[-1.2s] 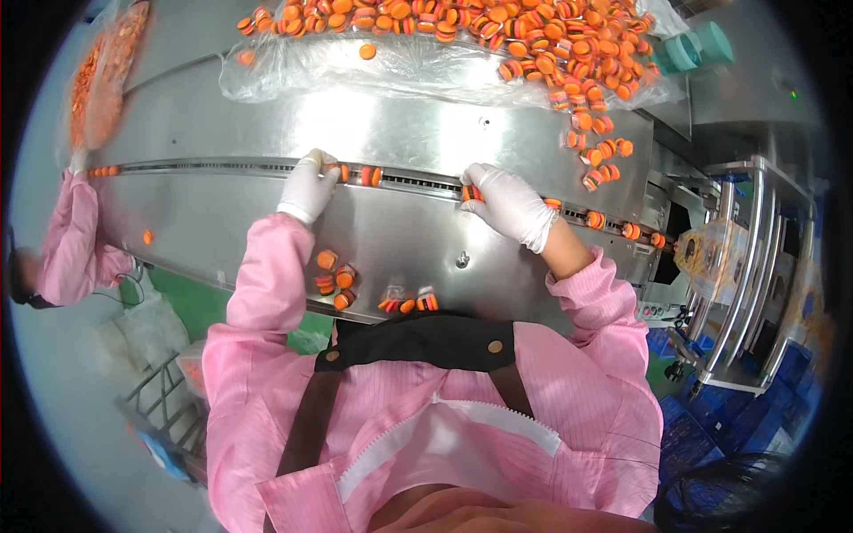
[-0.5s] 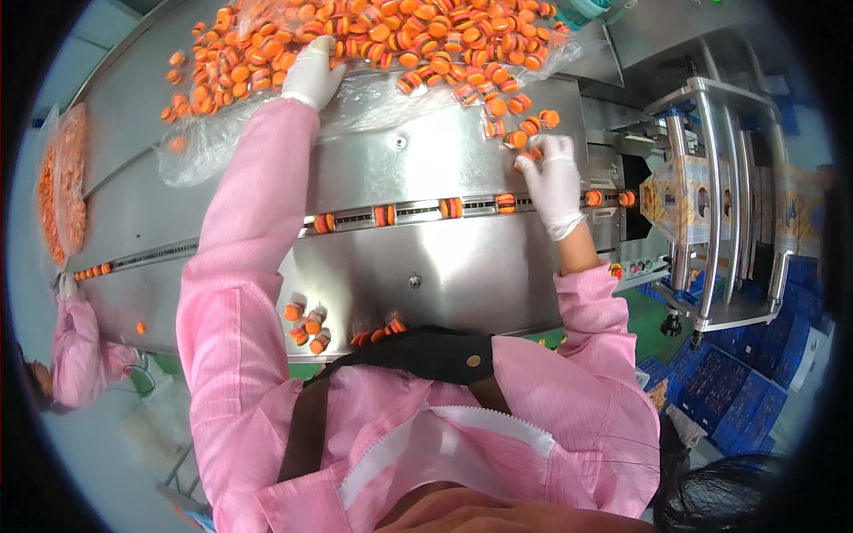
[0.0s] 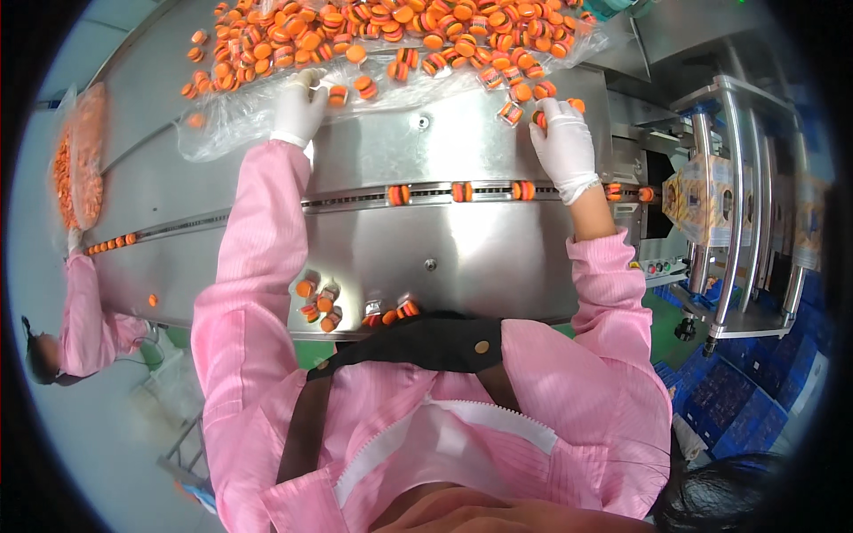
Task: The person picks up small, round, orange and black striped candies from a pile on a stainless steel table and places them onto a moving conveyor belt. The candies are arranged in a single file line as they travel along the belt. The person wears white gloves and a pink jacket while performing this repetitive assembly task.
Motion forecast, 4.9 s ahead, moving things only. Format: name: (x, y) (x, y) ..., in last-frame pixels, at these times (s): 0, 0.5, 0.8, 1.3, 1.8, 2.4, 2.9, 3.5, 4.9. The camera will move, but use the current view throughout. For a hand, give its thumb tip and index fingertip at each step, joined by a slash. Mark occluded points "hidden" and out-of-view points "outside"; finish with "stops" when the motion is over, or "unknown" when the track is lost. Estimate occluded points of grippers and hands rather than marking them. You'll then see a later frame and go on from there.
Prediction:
orange striped candy: (540, 120) (417, 194) (428, 192) (428, 192) (428, 192) (428, 192) (428, 192) (428, 192) hidden
orange striped candy: (337, 95) (340, 108) (375, 158) (423, 191) (423, 191) (423, 191) (423, 191) (423, 191) hidden
orange striped candy: (510, 115) (510, 115) (502, 121) (488, 132) (447, 192) (486, 189) (486, 189) (486, 189) hidden
orange striped candy: (365, 88) (365, 88) (365, 88) (365, 88) (367, 133) (423, 194) (423, 194) (423, 194) hidden
orange striped candy: hidden (559, 156) (559, 156) (559, 156) (559, 156) (547, 156) (442, 190) (441, 192) hidden
orange striped candy: hidden (561, 134) (561, 134) (561, 134) (561, 134) (561, 134) (561, 134) (512, 141) (454, 199)
orange striped candy: hidden (390, 83) (390, 83) (390, 83) (390, 83) (388, 77) (370, 89) hidden (250, 287)
left hand: (327, 85)/(326, 74) (345, 112)/(340, 99) (376, 168)/(373, 155) (376, 123)/(377, 102) (357, 132)/(364, 133) (395, 97)/(404, 80) (382, 94)/(385, 81) (405, 133)/(391, 114) (245, 284)/(243, 272)
right hand: (537, 124)/(541, 108) (430, 204)/(423, 194) (498, 132)/(501, 110) (481, 141)/(478, 130) (455, 189)/(460, 177) (538, 152)/(549, 147) (435, 210)/(451, 203) (502, 147)/(516, 139) (444, 201)/(454, 182)

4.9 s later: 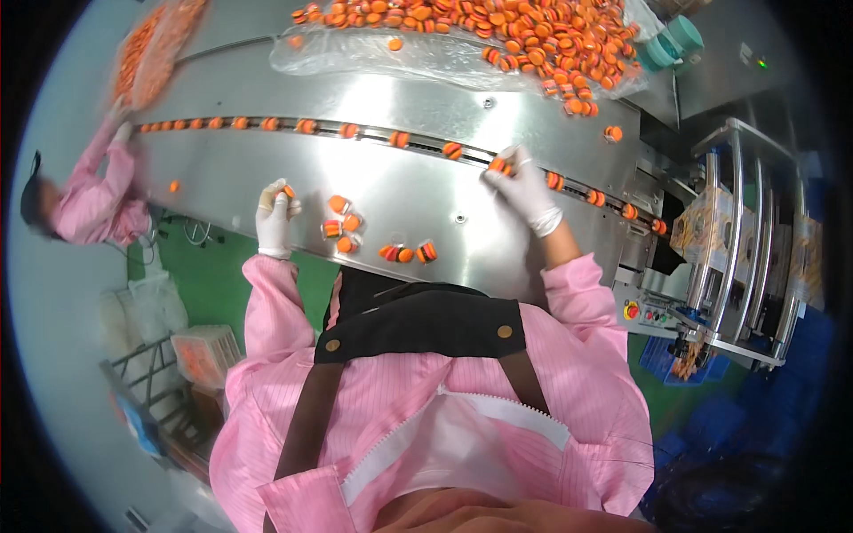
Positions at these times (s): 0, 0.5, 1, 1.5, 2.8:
orange striped candy: (500, 167) (449, 202) (438, 205) (438, 205) hidden
orange striped candy: (287, 192) (294, 197) (295, 193) hidden (261, 198)
orange striped candy: (425, 252) (425, 252) (418, 257) (462, 252) (462, 252)
orange striped candy: (405, 256) (405, 256) (405, 256) (406, 249) (367, 218)
left hand: (281, 192)/(283, 182) (293, 194)/(298, 187) (307, 196)/(309, 188) (295, 186)/(297, 173) (354, 202)/(378, 199)
right hand: (488, 174)/(501, 162) (446, 212)/(454, 196) (410, 267)/(425, 258) (398, 245)/(427, 237) (349, 227)/(364, 209)

